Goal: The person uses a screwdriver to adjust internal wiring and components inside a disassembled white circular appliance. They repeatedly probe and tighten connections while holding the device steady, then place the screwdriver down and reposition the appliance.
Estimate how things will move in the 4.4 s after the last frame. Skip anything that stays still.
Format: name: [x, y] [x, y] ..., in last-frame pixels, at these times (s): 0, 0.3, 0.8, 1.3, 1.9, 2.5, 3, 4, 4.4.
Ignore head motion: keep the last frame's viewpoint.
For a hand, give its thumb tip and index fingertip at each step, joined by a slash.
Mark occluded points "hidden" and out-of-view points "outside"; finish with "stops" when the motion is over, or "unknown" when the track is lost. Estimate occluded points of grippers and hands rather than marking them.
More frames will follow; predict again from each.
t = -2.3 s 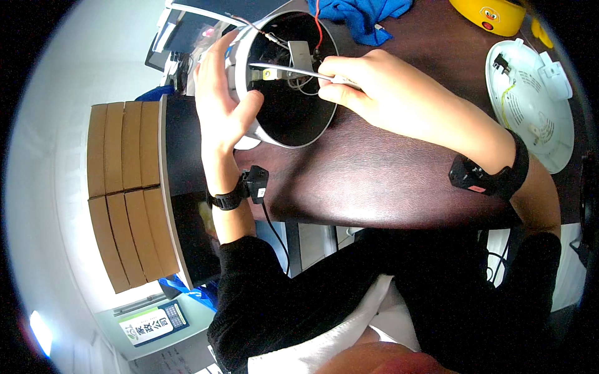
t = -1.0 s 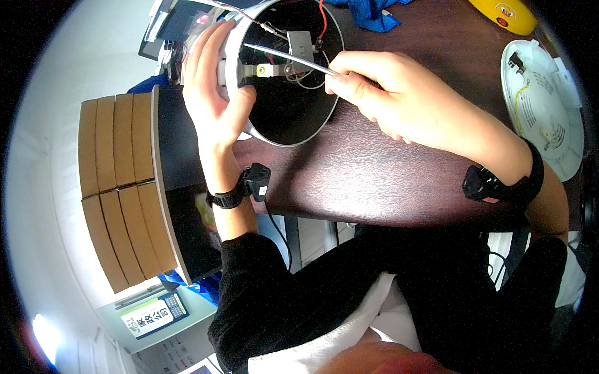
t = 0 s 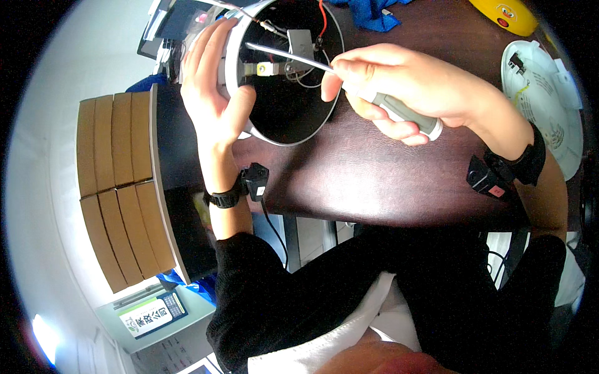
gray and white handled screwdriver: [354, 84] [356, 85] [363, 66] [372, 52] [357, 61] [357, 63] [349, 82] [341, 78] [357, 65]
right hand: [330, 64]/[332, 102] [337, 45]/[315, 95] [377, 100]/[349, 68] [384, 62]/[366, 35] [371, 77]/[347, 47] [372, 78]/[349, 46] [358, 95]/[335, 64] [336, 88]/[325, 73] [351, 48]/[335, 69]

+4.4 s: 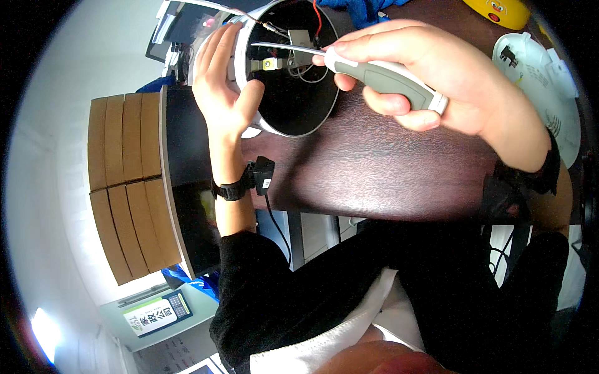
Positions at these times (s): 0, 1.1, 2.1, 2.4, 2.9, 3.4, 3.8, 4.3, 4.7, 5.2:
gray and white handled screwdriver: [344, 64] [347, 35] [344, 33] [346, 45] [345, 33] [345, 29] [340, 52] [341, 66] [340, 30] [346, 33]
left hand: [253, 81]/[239, 27] [245, 80]/[240, 24] [246, 80]/[237, 24] [248, 80]/[239, 23] [251, 74]/[239, 24] [242, 80]/[236, 24] [243, 81]/[234, 27] [244, 73]/[237, 21] [236, 75]/[241, 20] [235, 74]/[241, 16]
right hand: [337, 49]/[326, 69] [365, 42]/[367, 30] [355, 42]/[364, 32] [348, 69]/[364, 75] [362, 42]/[375, 38] [357, 41]/[365, 40] [345, 72]/[355, 78] [327, 69]/[335, 84] [349, 61]/[360, 62] [355, 56]/[365, 63]

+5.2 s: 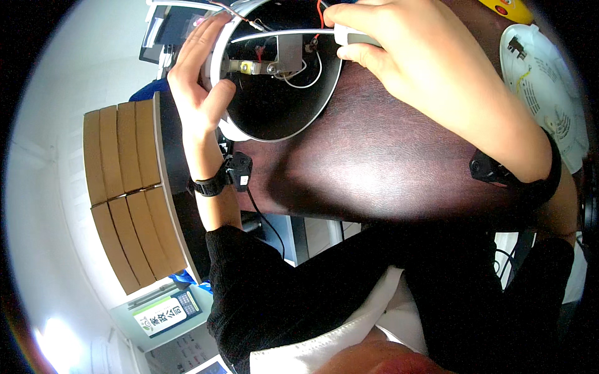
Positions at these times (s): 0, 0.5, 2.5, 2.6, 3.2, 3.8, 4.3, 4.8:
white round rice cooker body: [275, 65] [274, 62] [258, 52] [261, 52] [260, 53] [256, 59] [259, 57] [264, 55]
gray and white handled screwdriver: [339, 34] [339, 53] outside outside outside outside outside outside
left hand: [222, 83]/[223, 19] [224, 79]/[227, 15] [210, 25]/outside [211, 25]/outside [212, 24]/outside [207, 32]/[216, 4] [211, 27]/outside [228, 30]/outside
right hand: [350, 60]/[363, 67] [331, 73]/[347, 78] [402, 22]/outside [397, 18]/outside outside outside outside outside

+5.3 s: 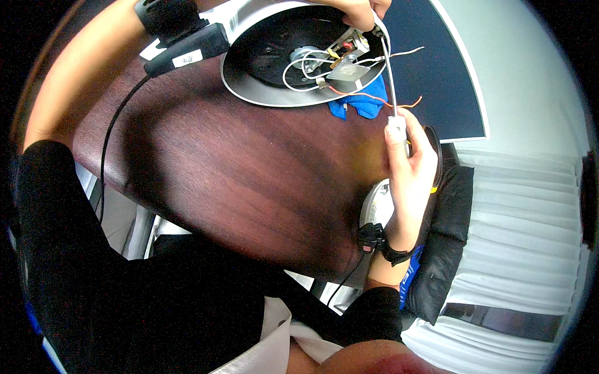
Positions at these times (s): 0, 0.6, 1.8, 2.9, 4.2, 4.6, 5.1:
white round rice cooker body: [300, 49] [303, 53] [303, 54] [332, 47] [357, 83] [365, 94] [372, 100]
gray and white handled screwdriver: [396, 118] [384, 116] [416, 143] [396, 81] [390, 141] [378, 185] [372, 183]
left hand: [358, 31]/[364, 19] [360, 34]/[363, 21] [375, 60]/[376, 38] [355, 81]/[372, 67] [322, 25]/[376, 16] [362, 43]/[403, 35] [362, 45]/[415, 49]
right hand: [387, 125]/[393, 111] [391, 123]/[375, 109] [410, 151]/[425, 137] [383, 74]/[379, 72] [380, 135]/[376, 138] [369, 190]/[371, 182] [364, 188]/[375, 177]

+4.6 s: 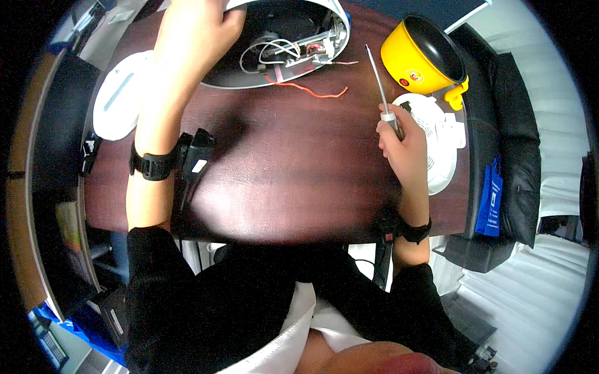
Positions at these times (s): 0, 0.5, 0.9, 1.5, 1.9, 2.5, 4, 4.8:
white round rice cooker body: [271, 39] [278, 40] [280, 38] [281, 28] [279, 25] [276, 25] [254, 19] [255, 21]
gray and white handled screwdriver: [387, 112] [376, 114] [375, 113] [364, 118] [363, 117] [350, 110] [334, 88] [359, 81]
left hand: [222, 9]/outside [215, 13]/outside [215, 9]/outside [208, 7]/outside [216, 4]/outside [201, 16]/outside [235, 35]/outside [223, 15]/outside
right hand: [378, 123]/[380, 112] [368, 124]/[376, 106] [369, 123]/[376, 104] [355, 127]/[366, 107] [355, 125]/[366, 106] [339, 117]/[349, 105] [332, 83]/[317, 85] [356, 86]/[366, 76]

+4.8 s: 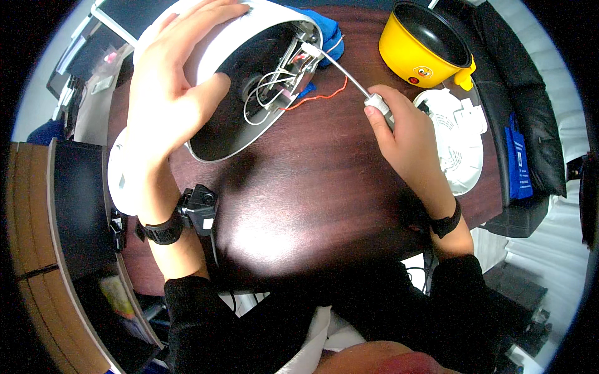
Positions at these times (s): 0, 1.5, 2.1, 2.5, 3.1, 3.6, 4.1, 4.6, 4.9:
white round rice cooker body: [240, 73] [237, 74] [236, 74] [230, 75] [232, 71] [236, 75] [228, 85] [192, 105] [179, 114]
gray and white handled screwdriver: [371, 98] [375, 94] [355, 106] [341, 106] [352, 115] [358, 130] [351, 135] stops
left hand: [201, 77]/[243, 8] [192, 89]/[238, 11] [191, 95]/[210, 15] [212, 101]/[228, 12] [191, 77]/[218, 13] [178, 84]/[210, 16] [177, 92]/[176, 36] [146, 164]/[119, 125] [147, 182]/[112, 155]
right hand: [369, 106]/[375, 90] [373, 101]/[372, 88] [366, 98]/[337, 104] [352, 101]/[326, 105] [355, 109]/[341, 117] [354, 137]/[361, 121] [347, 140]/[359, 136] stops

